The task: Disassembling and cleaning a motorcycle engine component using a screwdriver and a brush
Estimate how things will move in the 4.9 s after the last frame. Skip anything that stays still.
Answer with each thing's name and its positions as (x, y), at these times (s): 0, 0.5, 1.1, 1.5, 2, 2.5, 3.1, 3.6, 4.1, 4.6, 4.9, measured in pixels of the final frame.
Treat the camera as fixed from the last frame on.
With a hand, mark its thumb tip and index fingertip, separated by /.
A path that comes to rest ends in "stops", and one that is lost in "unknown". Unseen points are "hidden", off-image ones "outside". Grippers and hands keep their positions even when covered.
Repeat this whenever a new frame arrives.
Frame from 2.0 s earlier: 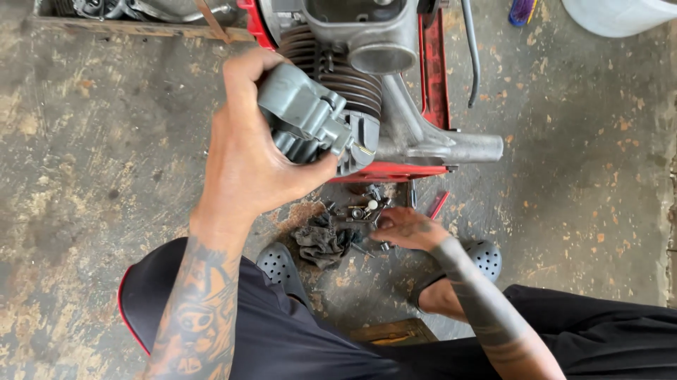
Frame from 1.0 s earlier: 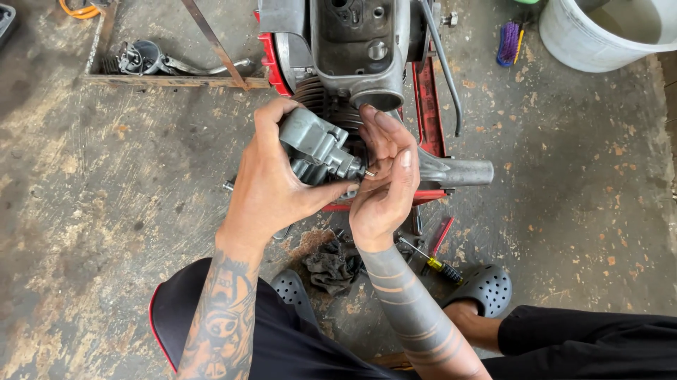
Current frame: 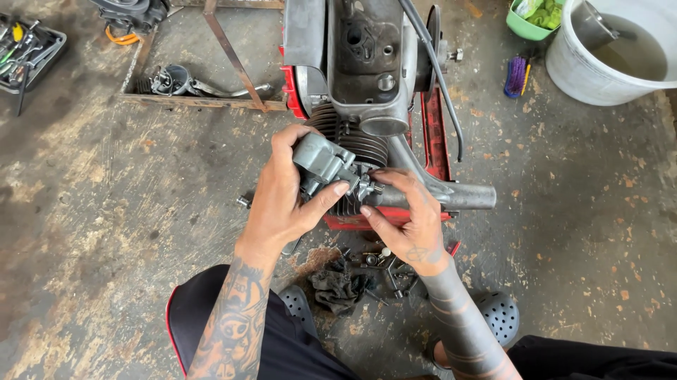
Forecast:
small metal carburetor cap with rod and spring: (365, 187) (366, 192) (380, 196) (387, 200) (391, 201) (389, 203) (382, 209) (390, 207) (395, 197) (398, 191) (395, 177)
right hand: (366, 213)/(378, 176) (374, 195)/(379, 193) (388, 199)/(393, 198) (396, 203)/(402, 201) (401, 203)/(406, 206) (395, 207)/(401, 208) (395, 213)/(393, 218) (399, 211)/(401, 210) (407, 200)/(407, 198) (411, 192)/(411, 190) (409, 177)/(408, 174)

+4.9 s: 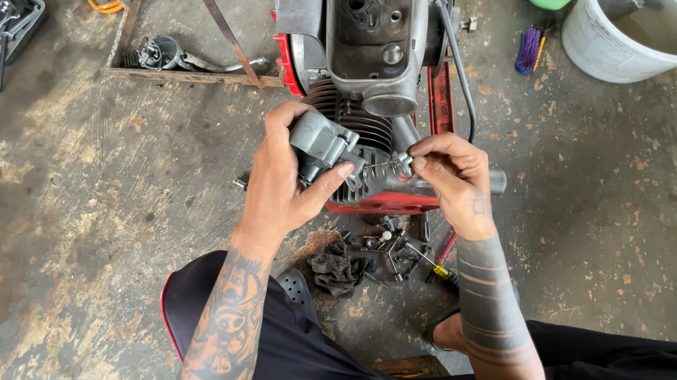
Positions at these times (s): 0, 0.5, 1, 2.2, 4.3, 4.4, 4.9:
grey metal carburetor body: (323, 147) (324, 146) (326, 143) (299, 148) (285, 256) (286, 255) (276, 264)
small metal carburetor cap with rod and spring: (402, 161) (401, 171) (410, 185) (492, 200) hidden hidden (604, 192)
left hand: (352, 169)/(307, 114) (351, 169)/(308, 114) (349, 166)/(304, 106) (333, 159)/(290, 114) (286, 249)/(270, 245) (287, 247)/(271, 243) (351, 243)/(354, 232)
right hand: (417, 161)/(416, 158) (420, 171)/(413, 171) (425, 185)/(424, 175) (511, 202)/(516, 198) (605, 202)/(598, 202) (616, 205)/(599, 201) (618, 206)/(617, 195)

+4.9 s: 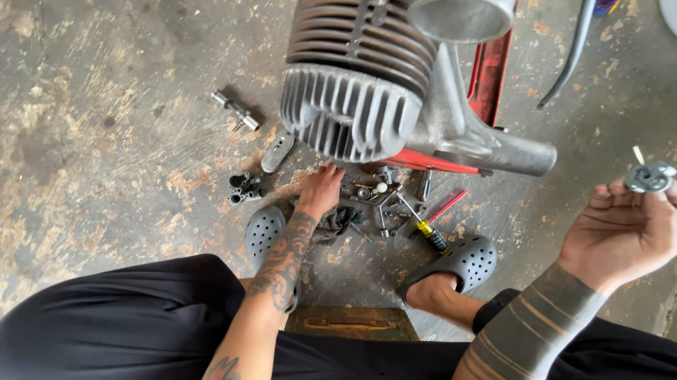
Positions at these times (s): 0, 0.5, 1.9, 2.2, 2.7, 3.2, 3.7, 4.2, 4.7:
grey metal carburetor body: (244, 188) (244, 188) (244, 188) (244, 188) (244, 188) (263, 189) (254, 194) (310, 214) (373, 260)
small metal carburetor cap with rod and spring: (648, 177) (622, 176) (431, 208) hidden hidden hidden hidden hidden hidden
screwdriver with yellow and black handle: (424, 227) (424, 227) (424, 227) (424, 227) (424, 227) (424, 227) (424, 227) (438, 216) (413, 243)
left hand: (333, 182)/(338, 170) (335, 178)/(343, 165) (354, 206)/(350, 189) (290, 191)/(281, 177) (263, 214)/(237, 184) (266, 205)/(253, 178) (267, 209)/(244, 191) (315, 241)/(309, 191) (397, 316)/(396, 239)
right hand: (658, 197)/(664, 184) (636, 190)/(654, 184) (438, 213)/(437, 206) (395, 211)/(396, 205) (399, 200)/(398, 191) (412, 229)/(409, 222) (418, 222)/(423, 213) (442, 229)/(444, 215) (423, 260)/(406, 233)

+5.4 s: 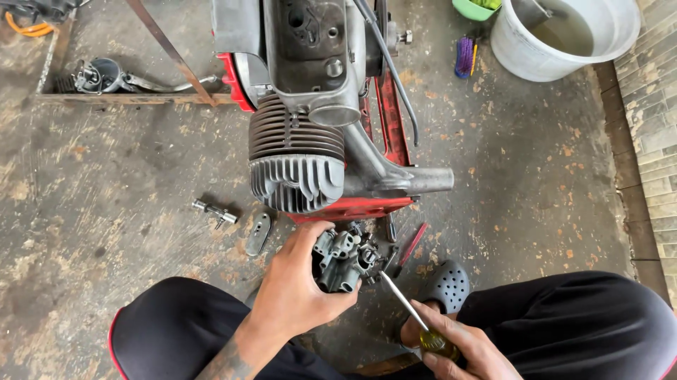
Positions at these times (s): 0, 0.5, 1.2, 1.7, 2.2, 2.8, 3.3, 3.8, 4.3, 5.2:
grey metal carburetor body: (343, 261) (346, 258) (332, 257) (329, 261) (332, 267) (334, 270) (348, 281) (350, 289) (311, 300) (270, 269)
screwdriver with yellow and black handle: (423, 327) (418, 321) (385, 315) (376, 313) (378, 311) (386, 312) (397, 308) (433, 271) (516, 257) (480, 254)
left hand: (351, 284)/(330, 227) (355, 282)/(339, 226) (342, 281)/(321, 223) (335, 289)/(315, 229) (337, 296)/(323, 235) (332, 302)/(329, 238) (346, 308)/(346, 245) (349, 313)/(348, 251) (306, 321)/(311, 274) (262, 280)/(265, 254)
right hand: (430, 362)/(409, 309) (422, 346)/(418, 306) (387, 344)/(388, 300) (385, 338)/(380, 291) (383, 336)/(374, 286) (397, 338)/(382, 285) (408, 335)/(392, 283) (416, 286)/(415, 262) (499, 257)/(506, 250) (467, 255)/(471, 247)

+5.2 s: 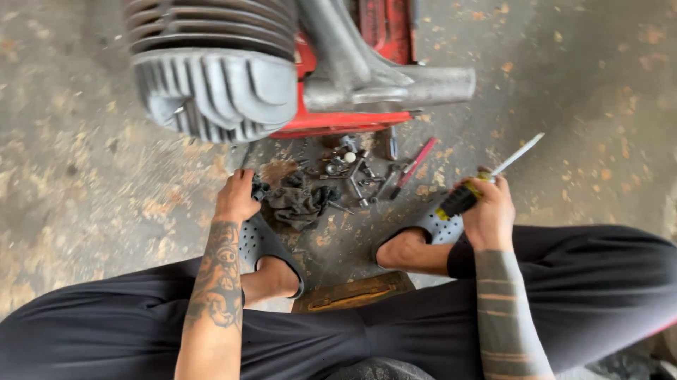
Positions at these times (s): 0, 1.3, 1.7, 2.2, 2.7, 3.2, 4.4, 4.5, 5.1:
grey metal carburetor body: (257, 190) (331, 201) (192, 221) outside (111, 68) (78, 60) outside outside outside
screwdriver with yellow and black handle: (487, 179) (427, 158) (416, 159) stops
red toothbrush: (415, 165) (415, 165) (401, 162) (630, 83) hidden hidden hidden hidden hidden
left hand: (249, 202)/(250, 175) (324, 220)/(327, 166) (117, 267)/(180, 105) outside outside outside outside outside outside
right hand: (475, 177)/(483, 166) (397, 161)/(394, 160) (404, 151)/(398, 145) (521, 88)/(512, 82) unknown

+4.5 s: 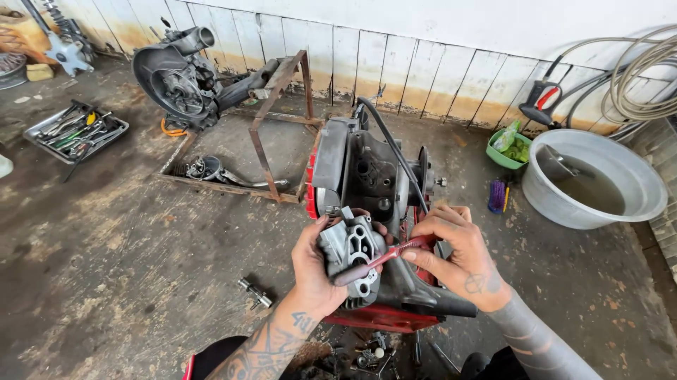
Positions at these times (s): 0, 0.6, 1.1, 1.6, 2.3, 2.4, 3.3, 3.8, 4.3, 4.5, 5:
grey metal carburetor body: (351, 253) (347, 269) (342, 266) (335, 264) (341, 266) (339, 265) (332, 266) (315, 253) (331, 267) (320, 263) (333, 266)
red toothbrush: (385, 258) (401, 261) (414, 250) (409, 249) (404, 247) (414, 234) (408, 263) (395, 255) (389, 252) (395, 260) (384, 264)
left hand: (323, 219)/(365, 214) (319, 229)/(366, 224) (321, 229)/(353, 217) (309, 227)/(351, 219) (317, 239)/(353, 225) (315, 238)/(349, 222) (311, 241)/(353, 228) (294, 231)/(335, 211) (294, 240)/(339, 215) (287, 236)/(334, 214) (302, 234)/(348, 218)
right hand: (403, 256)/(414, 246) (420, 262)/(429, 252) (431, 251)/(450, 242) (427, 254)/(439, 255) (422, 252)/(434, 247) (425, 247)/(438, 242) (428, 263)/(443, 247) (415, 255)/(422, 256) (412, 267)/(424, 276) (417, 274)/(429, 287) (415, 277)/(416, 262)

